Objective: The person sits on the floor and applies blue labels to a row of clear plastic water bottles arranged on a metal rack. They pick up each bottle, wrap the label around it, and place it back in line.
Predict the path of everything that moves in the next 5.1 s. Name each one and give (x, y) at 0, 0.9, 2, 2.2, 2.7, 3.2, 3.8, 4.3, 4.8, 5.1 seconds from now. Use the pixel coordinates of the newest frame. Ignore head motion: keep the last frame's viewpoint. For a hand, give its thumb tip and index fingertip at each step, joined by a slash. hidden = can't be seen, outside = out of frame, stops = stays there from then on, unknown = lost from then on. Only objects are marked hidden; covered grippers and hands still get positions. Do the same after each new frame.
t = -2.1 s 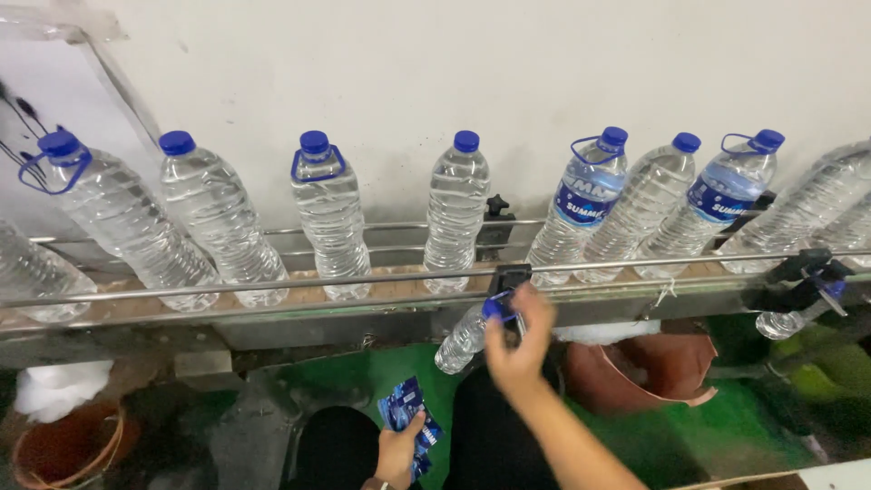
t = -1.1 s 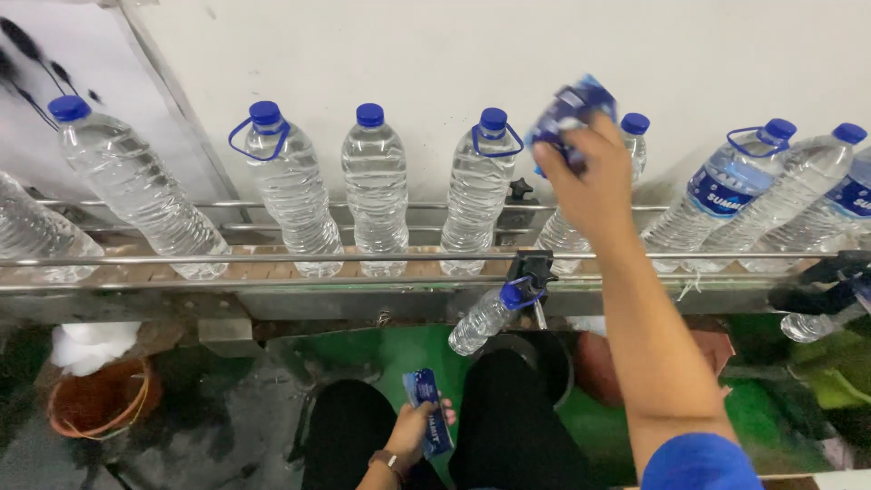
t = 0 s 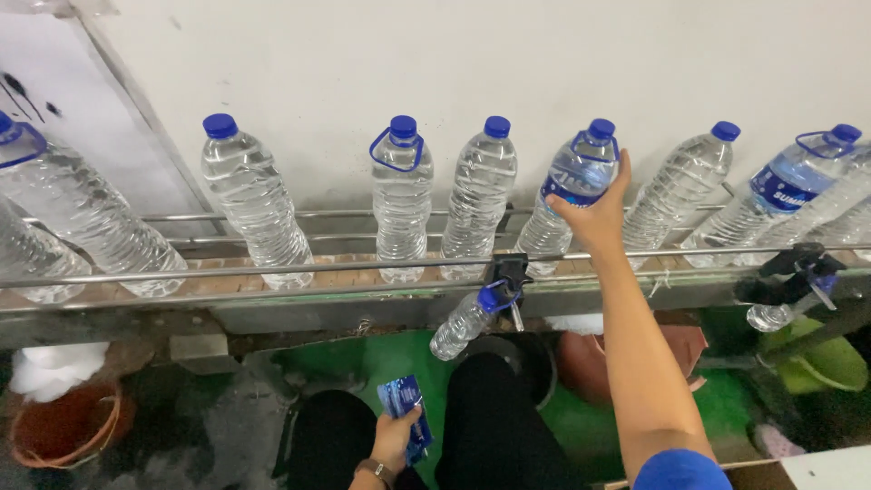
stack of blue labels: (406, 414) (452, 388) (436, 404) (434, 402) (418, 396) (431, 403) (429, 402) (414, 399) (424, 401) (429, 404)
blue sleeve label: (578, 177) (863, 154) (863, 154) (863, 154) (863, 154) hidden hidden hidden hidden hidden
blue sleeve label: hidden (527, 130) (627, 177) (647, 188) (772, 165) (772, 165) (772, 165) (772, 165) hidden hidden
blue sleeve label: hidden hidden hidden hidden (471, 338) (500, 165) (560, 196) (857, 163) stops
blue sleeve label: hidden hidden hidden hidden hidden hidden hidden (494, 288) (513, 134) (542, 147)
left hand: (418, 407)/(411, 403) (464, 373)/(473, 371) (449, 389)/(441, 384) (450, 389)/(441, 381) (430, 370)/(438, 391) (446, 394)/(429, 383) (443, 388)/(435, 382) (424, 374)/(427, 382) (437, 395)/(421, 386) (440, 392)/(425, 386)
right hand: (550, 194)/(626, 150) (518, 163)/(531, 147) (591, 192)/(676, 160) (603, 213)/(700, 179) (472, 350)/(465, 351) (485, 174)/(505, 113) (525, 221)/(613, 182) (465, 336)/(456, 331) (489, 159)/(490, 127) (521, 162)/(525, 138)

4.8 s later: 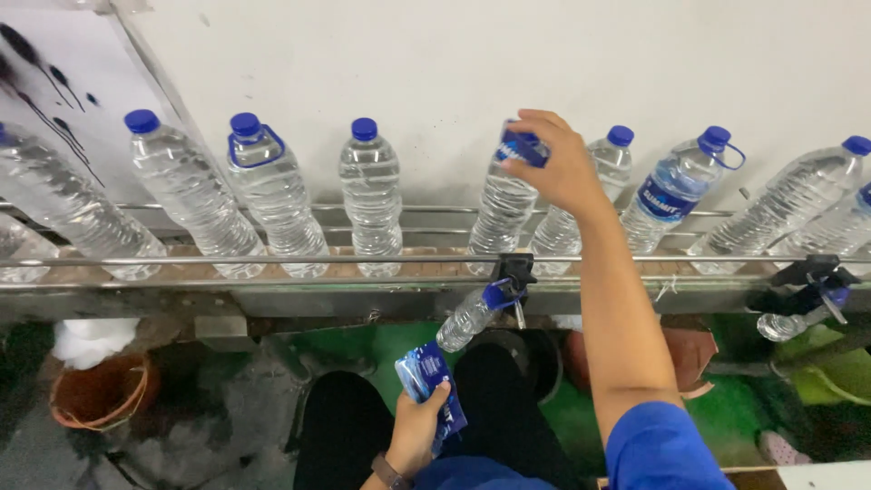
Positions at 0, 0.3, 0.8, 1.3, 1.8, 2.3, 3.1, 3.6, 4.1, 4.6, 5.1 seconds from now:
stack of blue labels: (431, 388) (436, 390) (437, 393) (419, 383) (433, 396) (427, 391) (408, 390) (426, 393) (424, 397) (403, 388) (426, 398)
blue sleeve label: (521, 147) (550, 157) (606, 169) (684, 178) (684, 178) (684, 178) (684, 178) (684, 178) hidden hidden hidden
blue sleeve label: hidden hidden hidden (446, 371) (529, 144) (559, 164) (668, 183) stops
blue sleeve label: hidden hidden hidden hidden hidden hidden (449, 367) (513, 144) (568, 179) (645, 197) (645, 197)
blue sleeve label: hidden hidden hidden hidden hidden hidden hidden hidden hidden (426, 377) (486, 137)
left hand: (444, 383)/(429, 374) (446, 380)/(433, 374) (449, 383)/(435, 373) (439, 369)/(437, 360) (442, 382)/(447, 373) (441, 382)/(428, 371) (414, 369)/(416, 361) (436, 385)/(430, 376) (436, 386)/(426, 378) (422, 374)/(419, 366) (437, 387)/(433, 373)
right hand: (503, 161)/(505, 129) (535, 163)/(540, 140) (570, 180)/(678, 141) (438, 389)/(437, 343) (512, 169)/(535, 172) (530, 180)/(609, 131) (447, 378)/(449, 377) (491, 173)/(503, 132) (539, 190)/(627, 150) (421, 385)/(420, 366) (480, 139)/(490, 139)

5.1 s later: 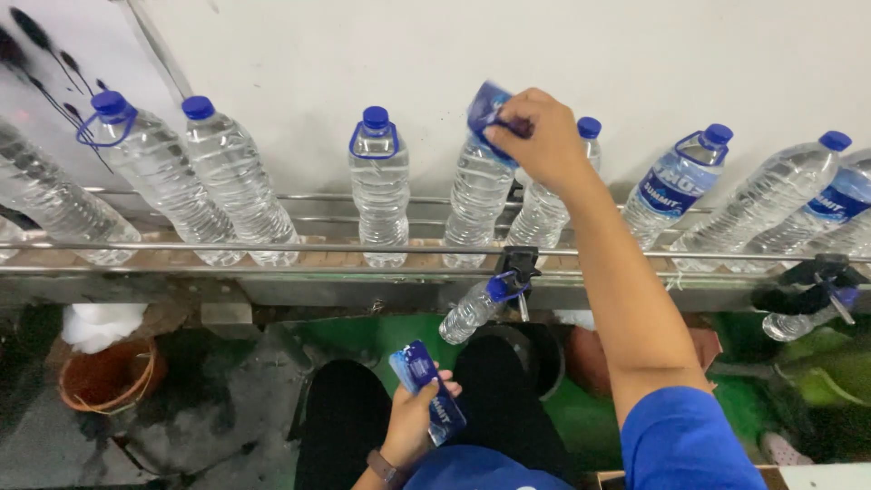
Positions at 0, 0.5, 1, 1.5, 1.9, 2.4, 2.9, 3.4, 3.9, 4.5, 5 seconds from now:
stack of blue labels: (427, 388) (421, 387) (407, 388) (408, 393) (399, 388) (370, 374) (401, 389) (396, 393) (406, 397) (397, 404) (389, 414)
blue sleeve label: (495, 120) (552, 156) (616, 183) (616, 183) (616, 183) (616, 183) (616, 183) (616, 183) hidden hidden hidden
blue sleeve label: hidden hidden hidden (441, 100) (441, 161) (626, 187) (626, 187) (626, 187) (626, 187) (626, 187) hidden
blue sleeve label: hidden hidden hidden hidden hidden (387, 365) (378, 103) (442, 155) (510, 199) stops
left hand: (438, 378)/(435, 364) (434, 377)/(423, 368) (417, 372)/(408, 362) (415, 382)/(418, 368) (413, 377)/(407, 369) (382, 354)/(384, 350) (413, 377)/(416, 372) (408, 380)/(404, 376) (419, 385)/(413, 379) (411, 393)/(405, 387) (404, 408)/(401, 398)
right hand: (489, 130)/(499, 131) (520, 180)/(609, 123) (426, 352)/(434, 307) (451, 128)/(465, 137) (451, 176)/(513, 126) (388, 373)/(382, 363) (382, 124)/(387, 104) (429, 173)/(507, 101) (467, 249)/(529, 206) (492, 261)/(500, 252) (495, 235)/(504, 260)

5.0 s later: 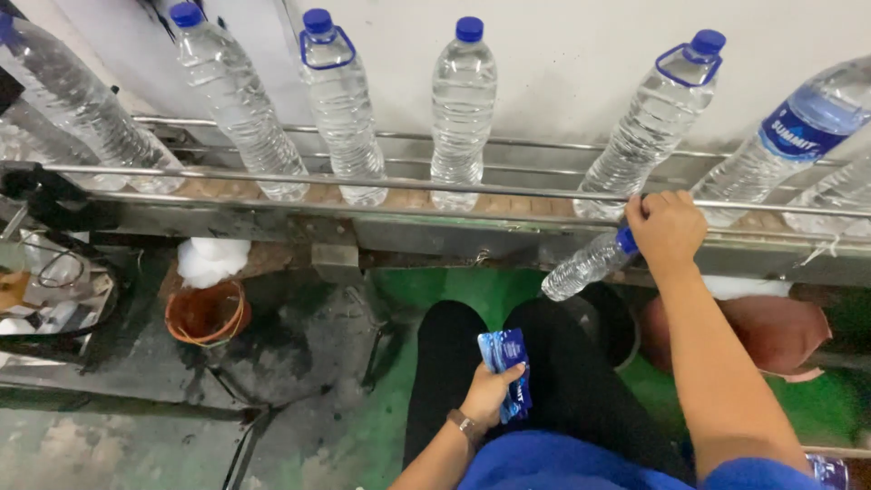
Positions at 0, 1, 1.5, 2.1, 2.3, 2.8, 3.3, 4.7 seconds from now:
stack of blue labels: (506, 370) (445, 392) (430, 394) (507, 334) (510, 336) (544, 376) (529, 340) (493, 346)
blue sleeve label: hidden hidden hidden (541, 322) (573, 276) (620, 84) (670, 130) (670, 130)
left hand: (523, 365)/(517, 356) (457, 382)/(455, 383) (437, 377)/(429, 382) (525, 322)/(523, 316) (528, 327)/(526, 323) (552, 389)/(551, 379) (537, 327)/(542, 323) (507, 335)/(489, 339)
right hand: (640, 194)/(649, 221) (650, 201)/(655, 232) (653, 205)/(659, 231) (545, 329)/(534, 315) (600, 312)/(601, 307) (598, 115)/(635, 47) (631, 194)/(705, 160) (575, 121)/(654, 51)

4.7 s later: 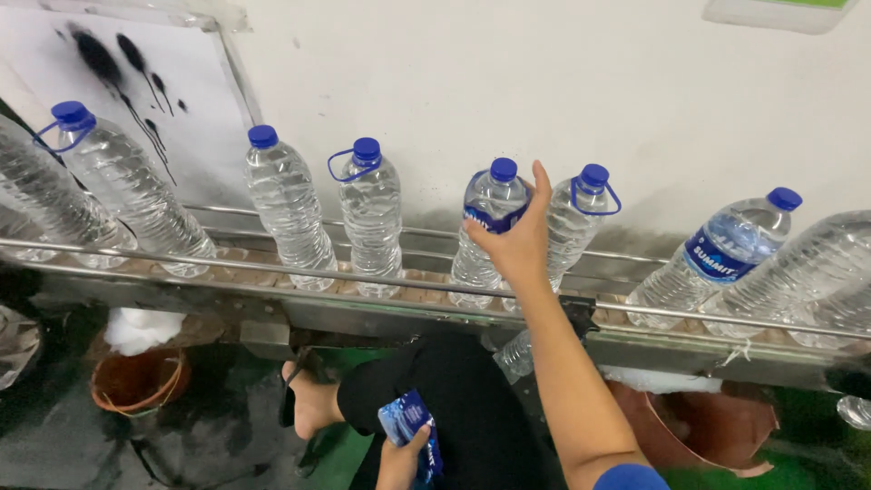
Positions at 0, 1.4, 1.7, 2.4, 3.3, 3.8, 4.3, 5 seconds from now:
stack of blue labels: (412, 433) hidden hidden (450, 447) (397, 443) (411, 438) (408, 439) (409, 446)
blue sleeve label: (495, 204) (661, 257) (661, 257) (661, 257) (661, 257) hidden hidden hidden
blue sleeve label: hidden (516, 225) (481, 185) (571, 246) (708, 290) (708, 290) (708, 290) hidden
blue sleeve label: hidden hidden hidden hidden (425, 440) (484, 165) (540, 241) (715, 266)
right hand: (466, 224)/(538, 164) (477, 239)/(484, 233) (470, 186)/(486, 149) (541, 248)/(621, 185) (414, 432)/(424, 433) (477, 168)/(493, 152) (510, 251)/(584, 204) (435, 300)/(442, 299)

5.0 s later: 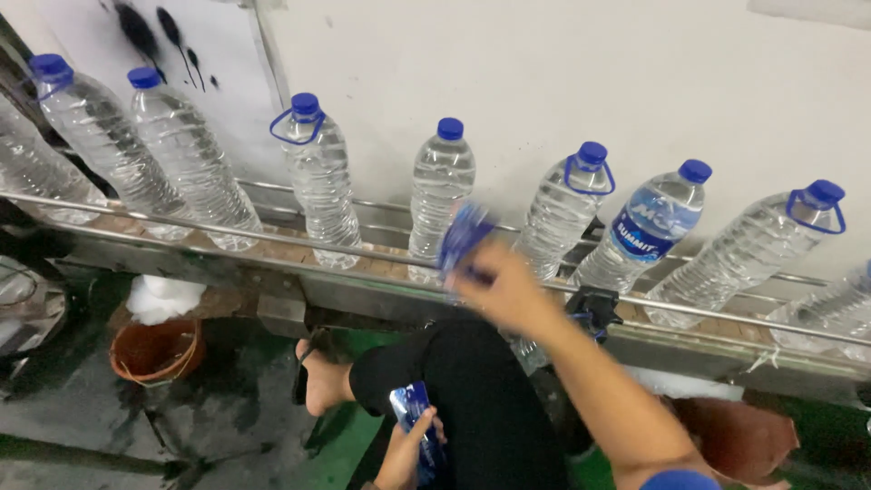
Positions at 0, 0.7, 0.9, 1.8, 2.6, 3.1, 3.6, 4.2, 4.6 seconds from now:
stack of blue labels: (416, 425) (419, 415) (420, 417) (405, 412) (405, 409) (410, 409) (411, 410) (400, 414) (416, 426)
blue sleeve label: (465, 242) (540, 190) (576, 195) (854, 250) (854, 250) (854, 250) (854, 250) hidden hidden
blue sleeve label: hidden hidden hidden hidden (431, 409) (610, 152) (659, 220) (741, 227) (741, 227)
blue sleeve label: hidden hidden hidden hidden hidden hidden hidden (416, 405) (459, 339)
left hand: (428, 405)/(433, 404) (430, 403)/(426, 399) (431, 403)/(429, 401) (423, 403)/(418, 397) (414, 396)/(419, 394) (425, 400)/(430, 403) (429, 401)/(425, 406) (409, 397)/(410, 390) (430, 404)/(430, 402)
right hand: (453, 273)/(460, 275) (502, 203)/(574, 151) (528, 209)/(612, 149) (405, 401)/(400, 359) (426, 420)/(420, 415) (550, 167)/(577, 126) (592, 232)/(689, 186) (416, 410)/(425, 373) (474, 360)/(468, 343)

